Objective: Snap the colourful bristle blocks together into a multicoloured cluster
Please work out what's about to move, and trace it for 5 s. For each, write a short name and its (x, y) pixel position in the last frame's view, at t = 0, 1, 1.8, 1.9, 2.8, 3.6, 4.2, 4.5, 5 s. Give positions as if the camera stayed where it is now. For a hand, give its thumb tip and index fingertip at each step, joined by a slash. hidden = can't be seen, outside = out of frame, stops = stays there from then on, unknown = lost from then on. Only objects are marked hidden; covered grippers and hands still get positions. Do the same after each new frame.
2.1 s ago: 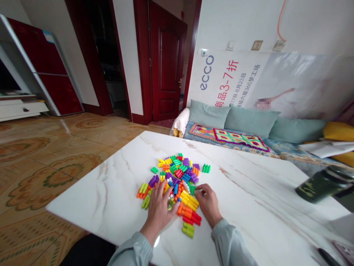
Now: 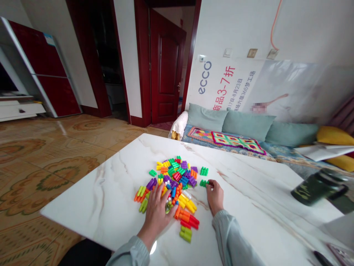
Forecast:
green bristle block: (204, 183) (204, 174) stops
green bristle block: (171, 171) (171, 171) (171, 171) (171, 171) (171, 171) (176, 165) (202, 184) (206, 185) (204, 177)
left hand: (173, 204)/(170, 190) (173, 204)/(170, 191) (172, 204)/(170, 191) (172, 204)/(170, 191) (154, 170)/(158, 166) (176, 166)/(177, 161) (198, 187)/(201, 188) (178, 197)/(181, 185) (172, 197)/(171, 186)
right hand: (208, 184)/(207, 182) (207, 175)/(207, 173) (207, 173)/(207, 172) (207, 173)/(207, 171) (201, 191)/(199, 191) (201, 190)/(198, 191) (203, 187)/(200, 188) (208, 186)/(208, 186) (206, 177)/(207, 177)

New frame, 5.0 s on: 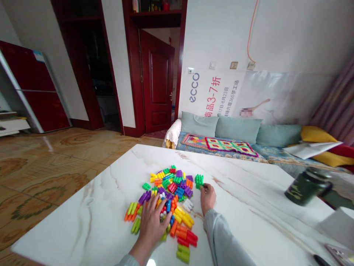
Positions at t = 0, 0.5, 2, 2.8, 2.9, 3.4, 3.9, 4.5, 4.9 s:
green bristle block: (178, 180) (178, 180) (178, 180) (174, 180) (175, 180) (201, 192) (200, 188) (199, 185) (199, 185)
right hand: (202, 185)/(203, 185) (201, 184)/(202, 183) (181, 181)/(178, 181) (175, 182)/(170, 177) (175, 180)/(172, 177) (206, 192)/(203, 189) (203, 190)/(202, 187) (203, 185)/(203, 184) (203, 184)/(204, 183)

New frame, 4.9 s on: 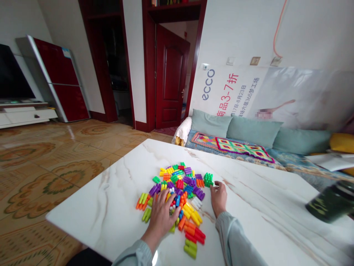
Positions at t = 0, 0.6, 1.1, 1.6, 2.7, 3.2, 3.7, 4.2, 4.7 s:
purple bristle block: (199, 194) (202, 192) (207, 194) (213, 196) (217, 181) stops
purple bristle block: (188, 180) (188, 180) (188, 180) (188, 180) (188, 180) (188, 180) (184, 177) (185, 178) (208, 178)
right hand: (213, 184)/(214, 184) (200, 195)/(202, 193) (210, 197)/(205, 194) (215, 198)/(213, 195) (219, 184)/(219, 178) (210, 183)/(209, 180) (189, 179)/(186, 178) (187, 176)/(184, 176) (208, 179)/(206, 176)

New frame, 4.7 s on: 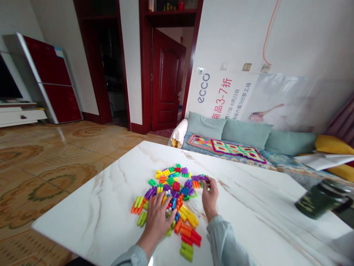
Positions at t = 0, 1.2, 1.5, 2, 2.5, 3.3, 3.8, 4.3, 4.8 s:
purple bristle block: (204, 179) (213, 185) stops
purple bristle block: (195, 178) (195, 178) (195, 178) (190, 176) (183, 171) (216, 195) (213, 188) stops
right hand: (204, 181)/(202, 178) (216, 185)/(216, 184) (205, 181)/(202, 178) (192, 177)/(191, 177) (182, 172)/(180, 169) (218, 196)/(218, 195) (217, 189)/(217, 188) stops

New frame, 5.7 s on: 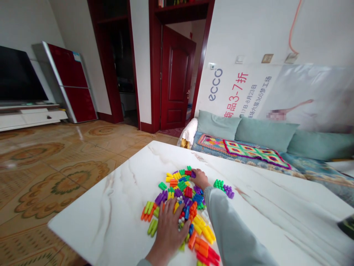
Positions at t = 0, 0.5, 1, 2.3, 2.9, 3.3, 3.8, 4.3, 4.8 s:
purple bristle block: (193, 174) (197, 174) (216, 197) (232, 197) stops
orange bristle block: (211, 192) (211, 192) (211, 192) (211, 192) (208, 192) (208, 201) (209, 215) stops
right hand: (190, 178)/(191, 171) (193, 175)/(193, 173) (211, 196)/(212, 194) (233, 195)/(234, 193) (215, 198)/(205, 187) (211, 194)/(203, 186) (210, 211)/(207, 208) stops

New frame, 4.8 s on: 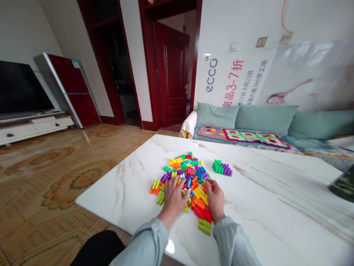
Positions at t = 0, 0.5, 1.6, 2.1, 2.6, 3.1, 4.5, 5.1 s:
orange bristle block: (209, 187) (209, 187) (209, 187) (209, 187) (210, 186) (209, 183) (223, 179) (222, 178)
right hand: (208, 181)/(206, 181) (207, 181)/(206, 182) (207, 182)/(206, 181) (206, 181)/(205, 181) (205, 182)/(207, 181) (204, 184)/(206, 181) (227, 181)/(227, 176) (227, 180)/(226, 176)

